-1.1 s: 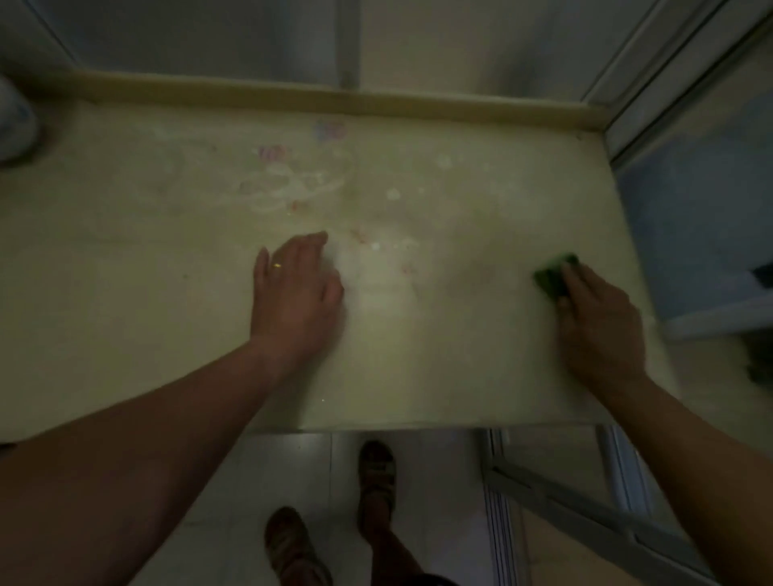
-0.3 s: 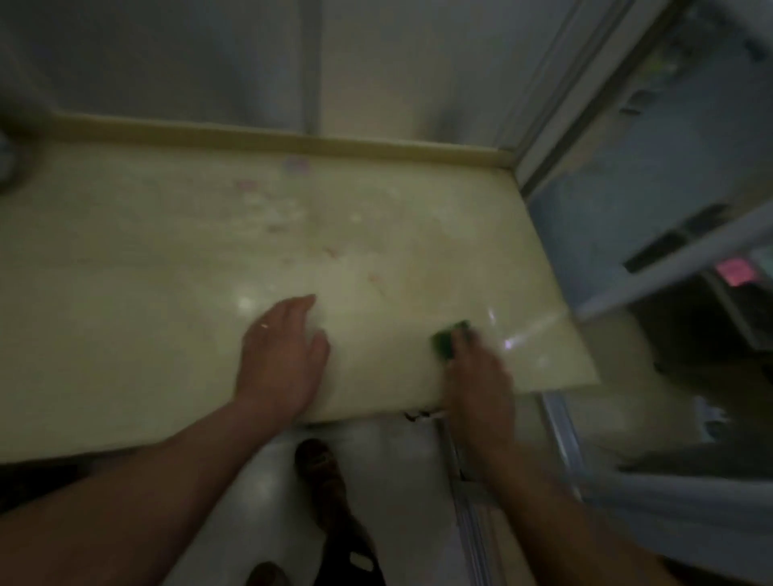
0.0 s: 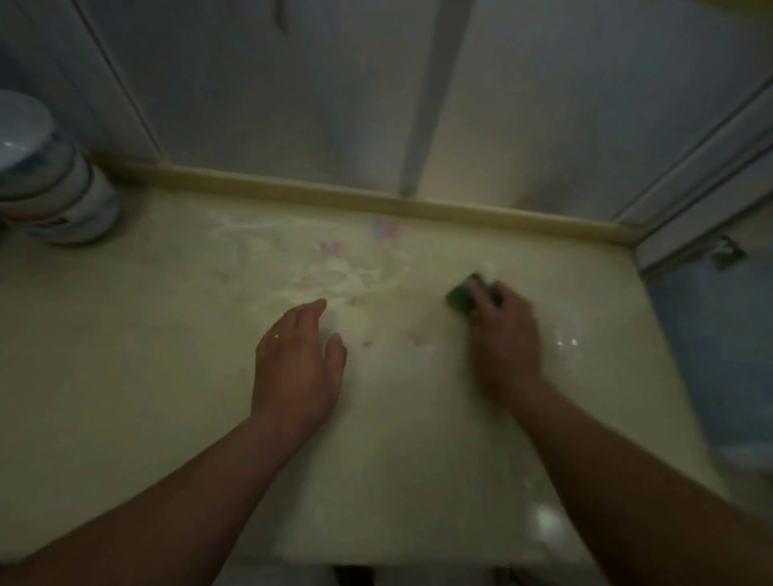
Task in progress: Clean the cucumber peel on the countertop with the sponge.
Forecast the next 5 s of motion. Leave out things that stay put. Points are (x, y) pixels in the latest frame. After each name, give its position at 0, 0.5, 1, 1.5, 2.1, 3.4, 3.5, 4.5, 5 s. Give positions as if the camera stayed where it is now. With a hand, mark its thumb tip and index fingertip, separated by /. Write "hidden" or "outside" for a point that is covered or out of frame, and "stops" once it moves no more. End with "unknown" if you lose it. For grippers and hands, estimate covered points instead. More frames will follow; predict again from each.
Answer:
green scouring sponge: (470, 296) (296, 308) (307, 505) (200, 512) (175, 251) outside outside (197, 383) (157, 347)
left hand: (334, 339)/(322, 307) (258, 294)/(248, 267) (160, 434)/(152, 390) (102, 472)/(92, 416) (90, 320)/(84, 286) outside outside outside/(16, 377) outside
right hand: (480, 313)/(476, 284) (312, 320)/(294, 308) (341, 534)/(298, 497) (240, 532)/(182, 506) (202, 269)/(172, 238) outside outside (213, 414)/(196, 370) (158, 377)/(168, 336)

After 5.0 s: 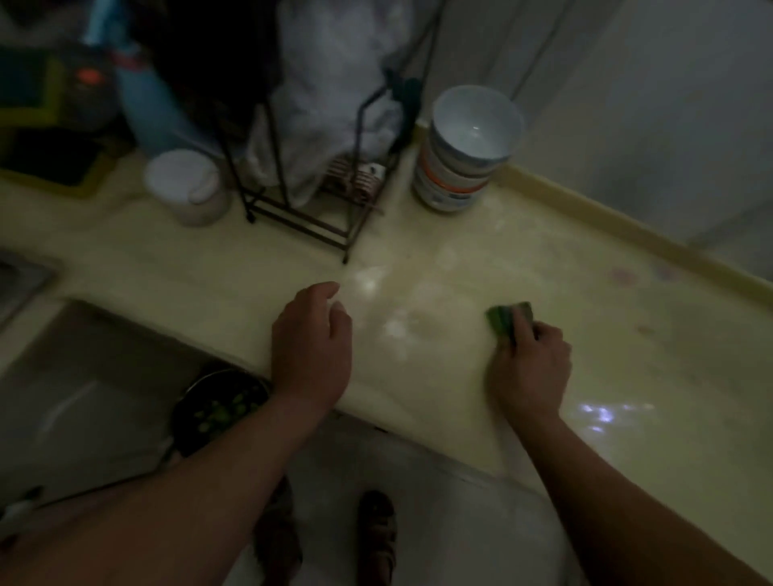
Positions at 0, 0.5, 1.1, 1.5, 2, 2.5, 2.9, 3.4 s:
green scouring sponge: (508, 320) (288, 355) (90, 266) outside outside outside (1, 286) (61, 292)
left hand: (337, 308)/(337, 293) (198, 318)/(213, 302) (11, 329)/(32, 314) outside outside outside outside outside
right hand: (510, 345)/(517, 314) (287, 402)/(292, 348) (91, 296)/(92, 253) outside outside outside (43, 292)/outside (98, 319)/(68, 272)

